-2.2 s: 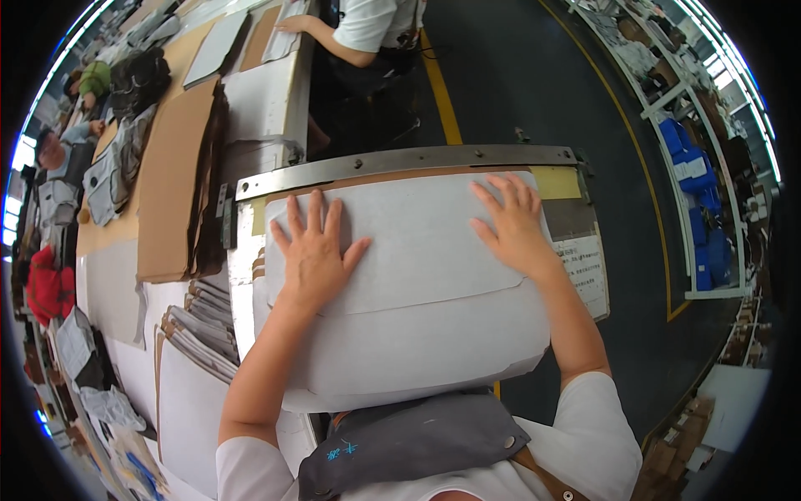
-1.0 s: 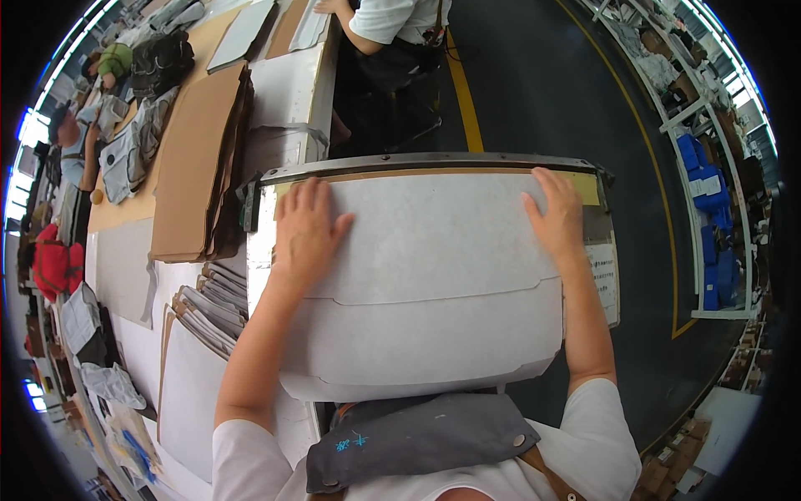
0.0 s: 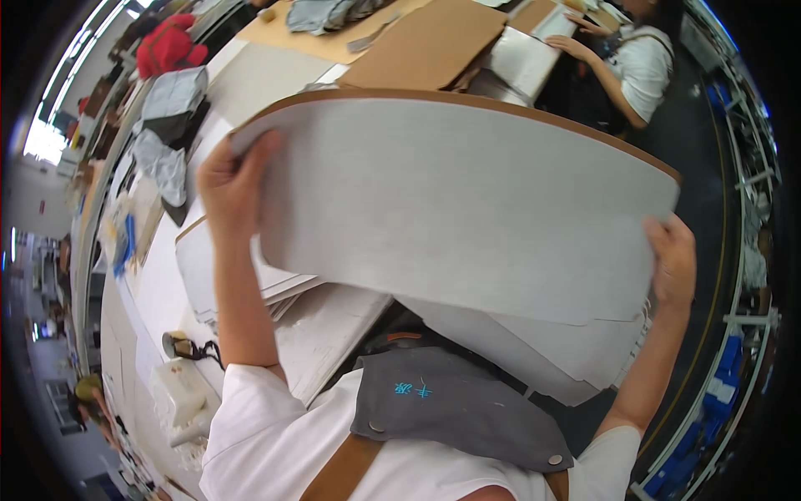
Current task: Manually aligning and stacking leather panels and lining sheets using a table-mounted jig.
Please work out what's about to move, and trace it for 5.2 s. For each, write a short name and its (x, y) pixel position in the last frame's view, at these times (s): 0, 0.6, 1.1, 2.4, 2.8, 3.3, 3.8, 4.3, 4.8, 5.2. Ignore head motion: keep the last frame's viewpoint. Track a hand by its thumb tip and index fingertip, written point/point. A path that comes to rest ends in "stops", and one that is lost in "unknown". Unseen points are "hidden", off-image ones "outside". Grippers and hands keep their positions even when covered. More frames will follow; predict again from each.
white-lined brown leather panel: (457, 200) (274, 225) stops
white-lined brown leather panel: (538, 344) (538, 344) (534, 284) (565, 241) (573, 241) (573, 244) (573, 241) (571, 242) stops
left hand: (270, 145)/(267, 131) (239, 207)/(228, 185) (518, 223)/(532, 197) unknown
right hand: (640, 214)/(636, 214) (471, 202)/(471, 186) (563, 287)/(590, 255) (606, 267)/(618, 240) stops

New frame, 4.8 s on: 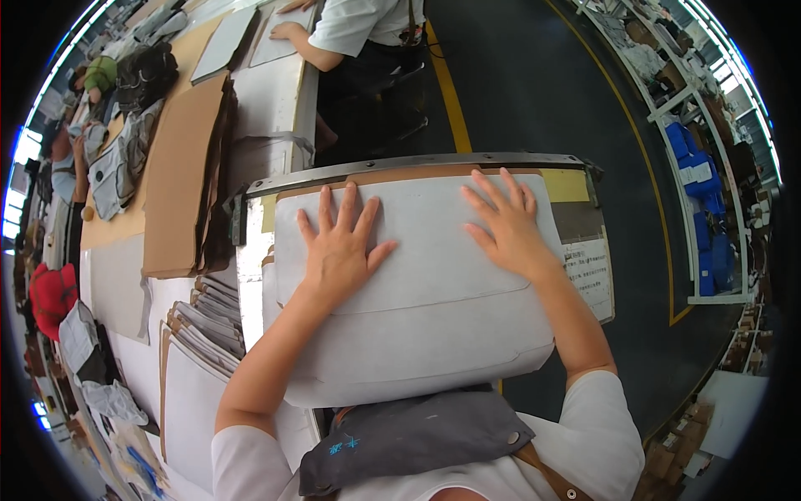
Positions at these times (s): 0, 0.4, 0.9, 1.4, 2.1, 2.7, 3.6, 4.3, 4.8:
white-lined brown leather panel: (417, 240) (416, 245) (415, 244) (415, 247) (418, 241) (328, 257) (193, 414) stops
white-lined brown leather panel: hidden hidden hidden hidden hidden (365, 413) (389, 308) (397, 310) (405, 307)
left hand: (386, 243)/(370, 200) (388, 246)/(364, 202) (391, 246)/(365, 203) (388, 248)/(363, 203) (317, 222)/(276, 185) (179, 313)/(171, 303) (322, 264)/(313, 244) (347, 265)/(348, 251) (335, 255)/(327, 252)

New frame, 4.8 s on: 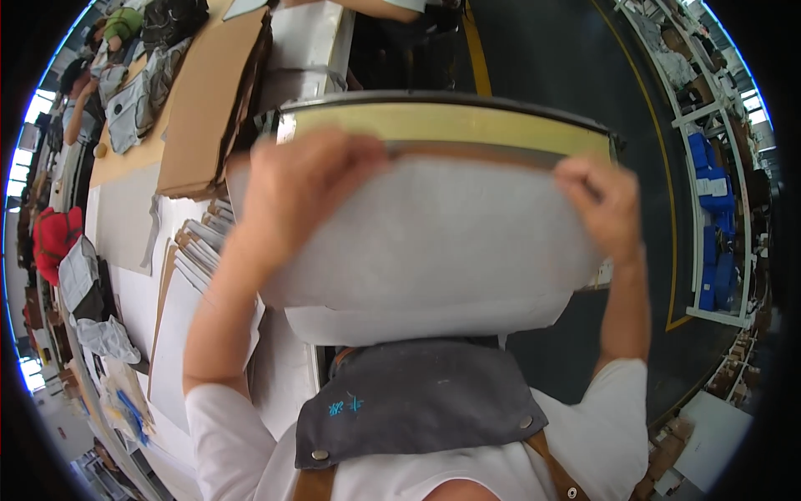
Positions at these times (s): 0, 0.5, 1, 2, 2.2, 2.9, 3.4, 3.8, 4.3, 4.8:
white-lined brown leather panel: (432, 228) (440, 181) (443, 174) (441, 178) (442, 180) stops
left hand: (367, 163)/(360, 157) (383, 123)/(380, 109) (419, 175)/(409, 131) (420, 171)/(405, 127) (419, 172)/(403, 127) (409, 173)/(397, 125) (406, 174)/(390, 129) (422, 173)/(401, 130) (421, 176)/(399, 132) unknown
right hand: (560, 180)/(561, 172) (503, 124)/(504, 120) (500, 163)/(498, 129) (501, 173)/(501, 138) (505, 175)/(506, 139) (501, 176)/(504, 139) (499, 175)/(501, 138) (509, 177)/(508, 139) (508, 177)/(508, 139) (501, 178)/(503, 140)

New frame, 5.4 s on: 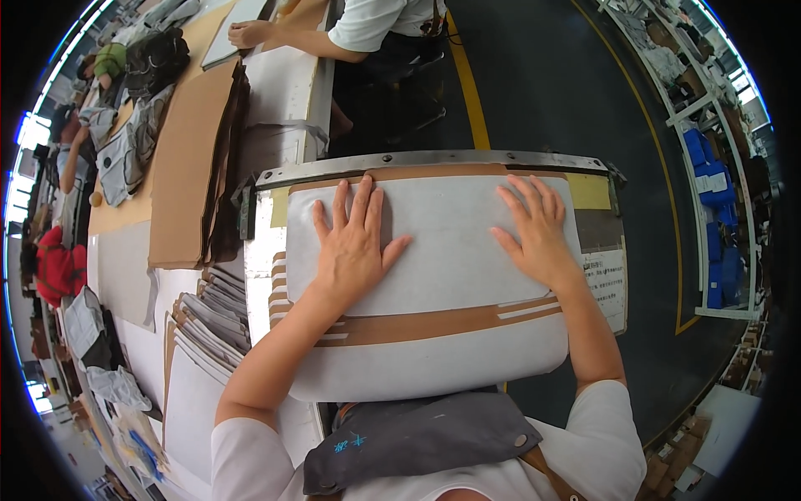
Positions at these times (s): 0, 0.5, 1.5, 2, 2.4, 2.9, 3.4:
white-lined brown leather panel: (432, 240) (432, 244) (431, 241) (435, 225) (217, 382) (203, 419) (203, 419)
left hand: (400, 237)/(374, 192) (398, 236)/(373, 191) (329, 228)/(292, 189) (325, 213)/(307, 213) (143, 423)/(145, 422) (168, 413)/(149, 407) (368, 347)/(361, 315)
right hand: (495, 233)/(501, 192) (497, 232)/(505, 193) (529, 208)/(552, 167) (560, 192)/(565, 186) (281, 245)/(298, 236) (257, 316)/(251, 300) (457, 338)/(451, 299)

